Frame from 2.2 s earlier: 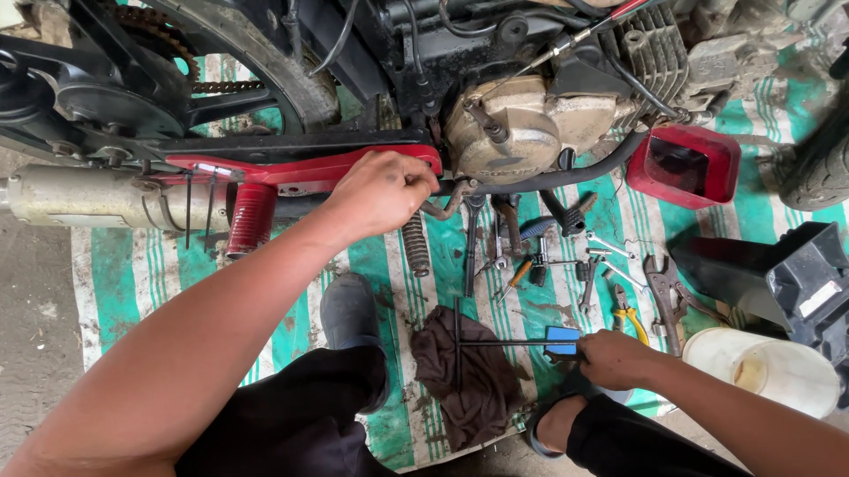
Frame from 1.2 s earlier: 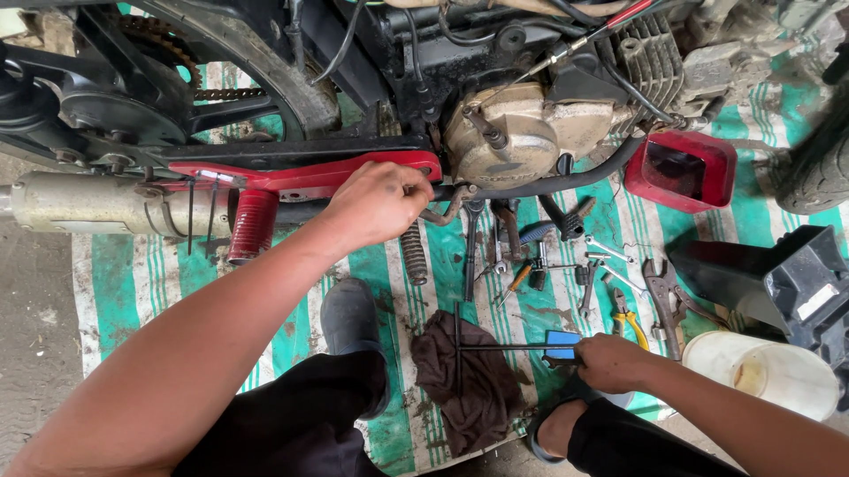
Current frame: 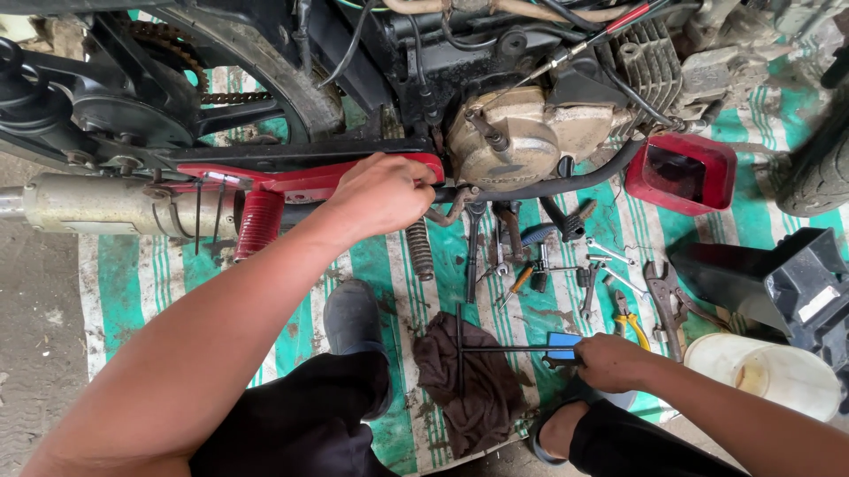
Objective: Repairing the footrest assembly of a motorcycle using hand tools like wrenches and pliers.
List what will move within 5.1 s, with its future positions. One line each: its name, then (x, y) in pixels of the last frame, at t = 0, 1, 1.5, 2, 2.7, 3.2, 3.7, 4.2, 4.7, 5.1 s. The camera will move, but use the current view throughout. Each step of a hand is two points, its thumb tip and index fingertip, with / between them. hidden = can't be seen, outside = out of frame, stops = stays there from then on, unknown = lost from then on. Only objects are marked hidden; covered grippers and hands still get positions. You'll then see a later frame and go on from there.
long black ratchet wrench: (472, 252) (472, 252) (472, 252) (472, 252) (472, 252) (472, 252) (472, 252) (468, 247) (481, 298) (504, 397)
dark open-end wrench: hidden hidden (542, 349) (528, 328) (515, 272) (556, 318) (576, 247) stops
left hand: (428, 189)/(428, 184) (423, 192)/(417, 209) (426, 193)/(431, 205) (431, 191)/(428, 198) (435, 201)/(427, 217) (422, 200)/(432, 207) (416, 202)/(429, 209) (408, 195)/(428, 202) (414, 197)/(431, 205) (415, 200)/(428, 210)
right hand: (583, 370)/(589, 370) (580, 371)/(586, 370) (566, 358)/(566, 360) (551, 332)/(550, 329) (525, 288)/(524, 295) (575, 319)/(577, 318) (498, 313)/(503, 312) (460, 261)/(481, 260) (488, 350)/(485, 335) (501, 421)/(476, 381)

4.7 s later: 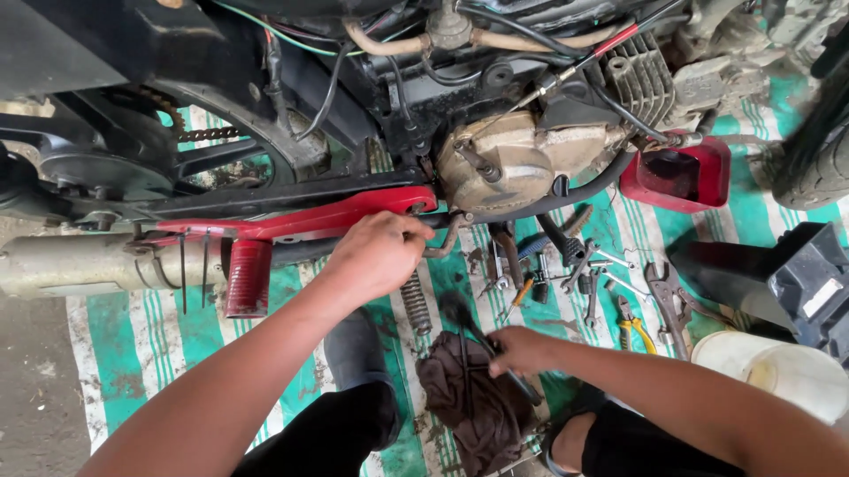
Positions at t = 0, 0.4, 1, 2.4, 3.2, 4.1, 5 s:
long black ratchet wrench: (491, 347) (528, 471) (512, 394) (500, 329) (505, 328) (513, 344) (518, 353)
left hand: (414, 241)/(431, 243) (415, 242)/(428, 247) (415, 244)/(425, 247) (416, 244)/(428, 240) (416, 239)/(429, 232) (416, 241)/(427, 233) (415, 239)/(424, 220)
right hand: (494, 373)/(490, 356) (514, 450)/(485, 408) (509, 402)/(500, 391) (505, 368)/(499, 354) (507, 369)/(509, 357) (521, 367)/(521, 355) (527, 375)/(523, 356)

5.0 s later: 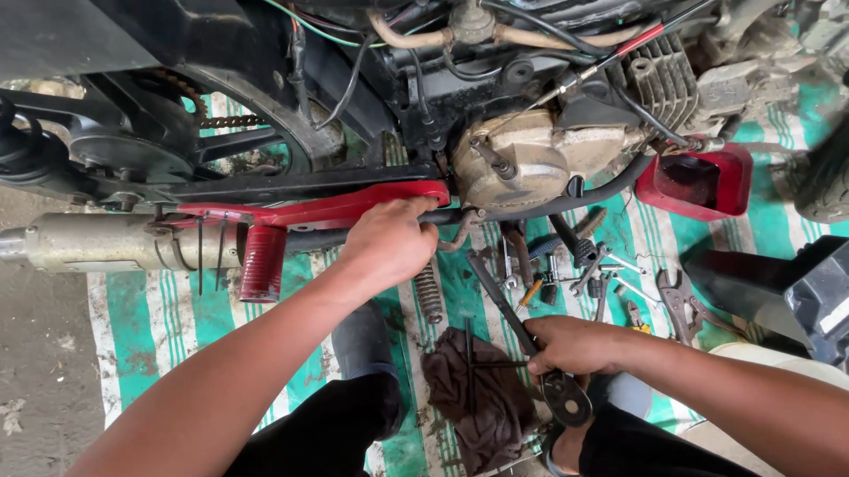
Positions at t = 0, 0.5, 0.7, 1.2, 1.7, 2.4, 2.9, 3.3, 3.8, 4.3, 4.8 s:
long black ratchet wrench: (525, 341) (525, 321) (531, 343) (532, 313) (534, 329) (535, 307) (542, 332) (547, 333) (534, 313) (538, 330) (537, 321)
left hand: (426, 227)/(435, 209) (425, 228)/(437, 216) (427, 228)/(438, 215) (429, 224)/(439, 212) (431, 226)/(440, 216) (432, 227)/(442, 214) (427, 229)/(440, 216) (428, 230)/(441, 217) (428, 236)/(437, 224) (426, 237)/(440, 225) (427, 236)/(437, 216)
right hand: (530, 369)/(527, 350) (533, 348)/(532, 338) (540, 364)/(535, 347) (533, 347)/(536, 326) (540, 359)/(537, 332) (542, 346)/(540, 316) (550, 363)/(544, 329) (555, 367)/(547, 334) (543, 353)/(539, 324) stops

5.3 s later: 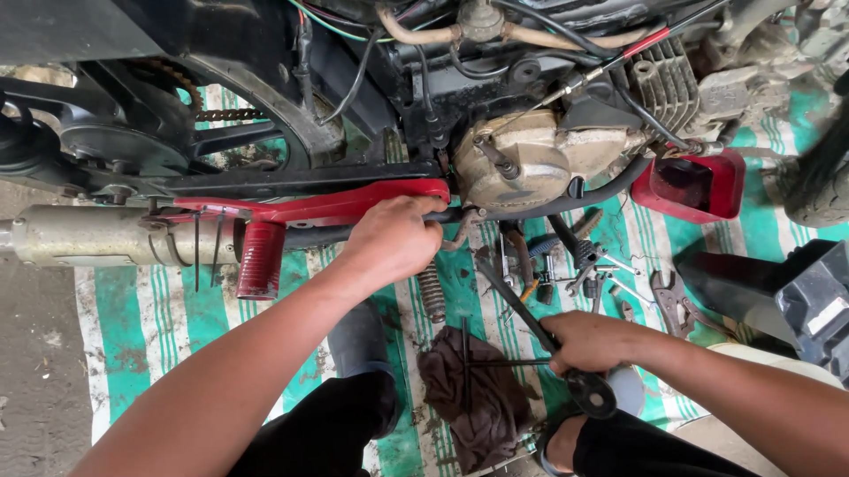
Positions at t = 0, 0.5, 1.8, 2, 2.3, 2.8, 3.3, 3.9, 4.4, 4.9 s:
long black ratchet wrench: (544, 338) (536, 325) (537, 336) (527, 309) (540, 358) (539, 335) (541, 328) (544, 331) (546, 342) (536, 312)
left hand: (430, 224)/(443, 209) (432, 225)/(446, 211) (436, 241)/(422, 251) (436, 245)/(425, 252) (431, 234)/(443, 211) (427, 230)/(444, 215) (428, 234)/(444, 221) (428, 228)/(444, 212) stops
right hand: (553, 370)/(546, 335) (542, 361)/(542, 331) (540, 368)/(541, 338) (532, 352)/(536, 323) (550, 386)/(554, 369) (546, 366)/(545, 338) (544, 359)/(544, 327) (553, 361)/(550, 329) (557, 369)/(548, 333) (546, 350)/(543, 320)

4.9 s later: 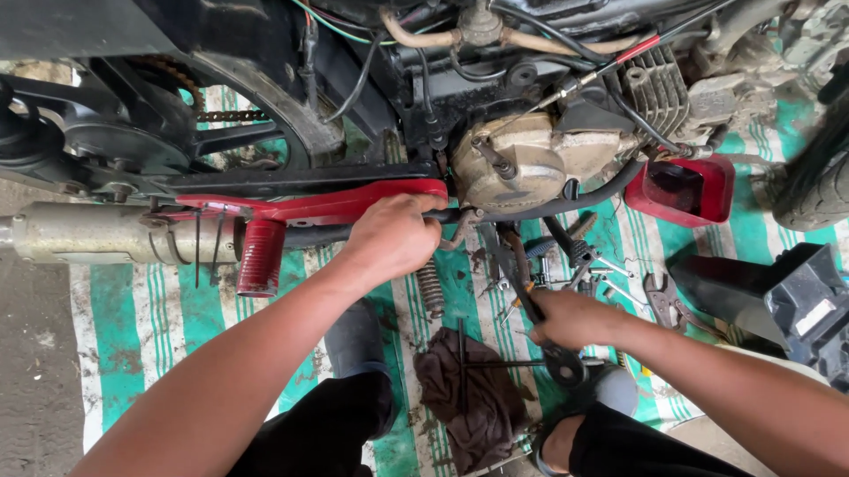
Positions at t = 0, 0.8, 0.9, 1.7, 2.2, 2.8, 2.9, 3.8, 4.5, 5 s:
bent metal kick-start lever with ribbed rubber grip: (443, 244) (445, 244) (444, 245) (427, 247) (416, 263) (425, 265) (422, 262) (422, 258) (428, 259) (432, 262)
long black ratchet wrench: (533, 313) (532, 311) (545, 336) (582, 339) (574, 340) (570, 335) (569, 331) (577, 327) stops
dark open-end wrench: (594, 301) (594, 301) (594, 301) (594, 301) (594, 301) (594, 301) (594, 301) (594, 301) (599, 306) (517, 335)
left hand: (430, 222)/(447, 208) (431, 222)/(449, 209) (430, 223)/(448, 210) (425, 249)/(399, 252) (423, 265)/(388, 278) (430, 266)/(394, 275) (431, 268)/(395, 278) (434, 256)/(396, 275) (440, 260)/(402, 274) (445, 265)/(405, 271)
right hand: (543, 350)/(540, 321) (537, 345)/(538, 318) (552, 367)/(548, 334) (590, 352)/(586, 344) (586, 349)/(576, 332) (565, 352)/(568, 359) (570, 352)/(572, 358) (580, 311)/(609, 313) (589, 307)/(592, 296) (512, 343)/(497, 330)

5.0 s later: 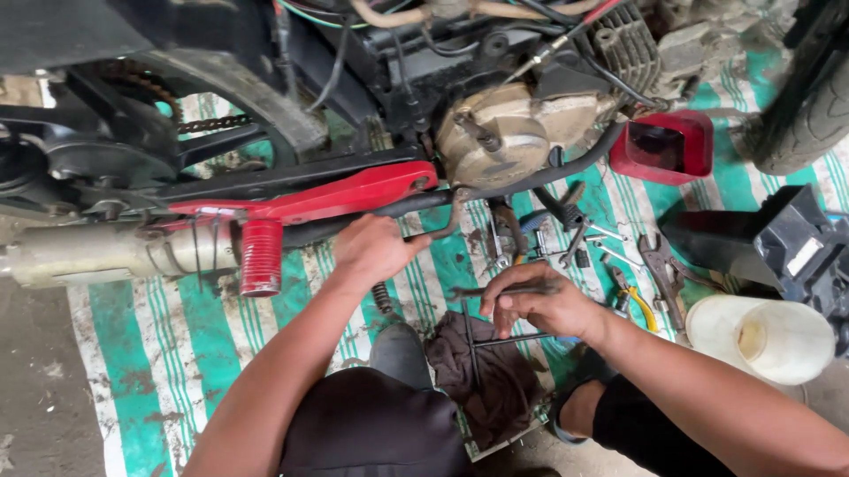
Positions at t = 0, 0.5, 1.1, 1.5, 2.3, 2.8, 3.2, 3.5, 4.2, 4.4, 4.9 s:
dark open-end wrench: (576, 242) (576, 242) (576, 242) (576, 242) (576, 242) (576, 242) (571, 240) (562, 257) (592, 253) stops
dark open-end wrench: (504, 290) (479, 263) (480, 225) (488, 219) (564, 350) (542, 316) stops
left hand: (429, 239)/(391, 252) (424, 241)/(396, 258) (429, 248)/(395, 260) (429, 248)/(398, 263) (431, 256)/(398, 262) (421, 248)/(389, 260) (420, 254)/(385, 269) (427, 250)/(393, 265) stops
right hand: (503, 305)/(487, 295) (494, 271)/(484, 248) (485, 237)/(484, 228) (496, 228)/(492, 224) (569, 356)/(564, 360) (570, 250)/(578, 255) (556, 246)/(589, 251) (546, 260)/(547, 270) (621, 259)/(622, 254) (627, 257)/(632, 261) (627, 260)/(622, 259)

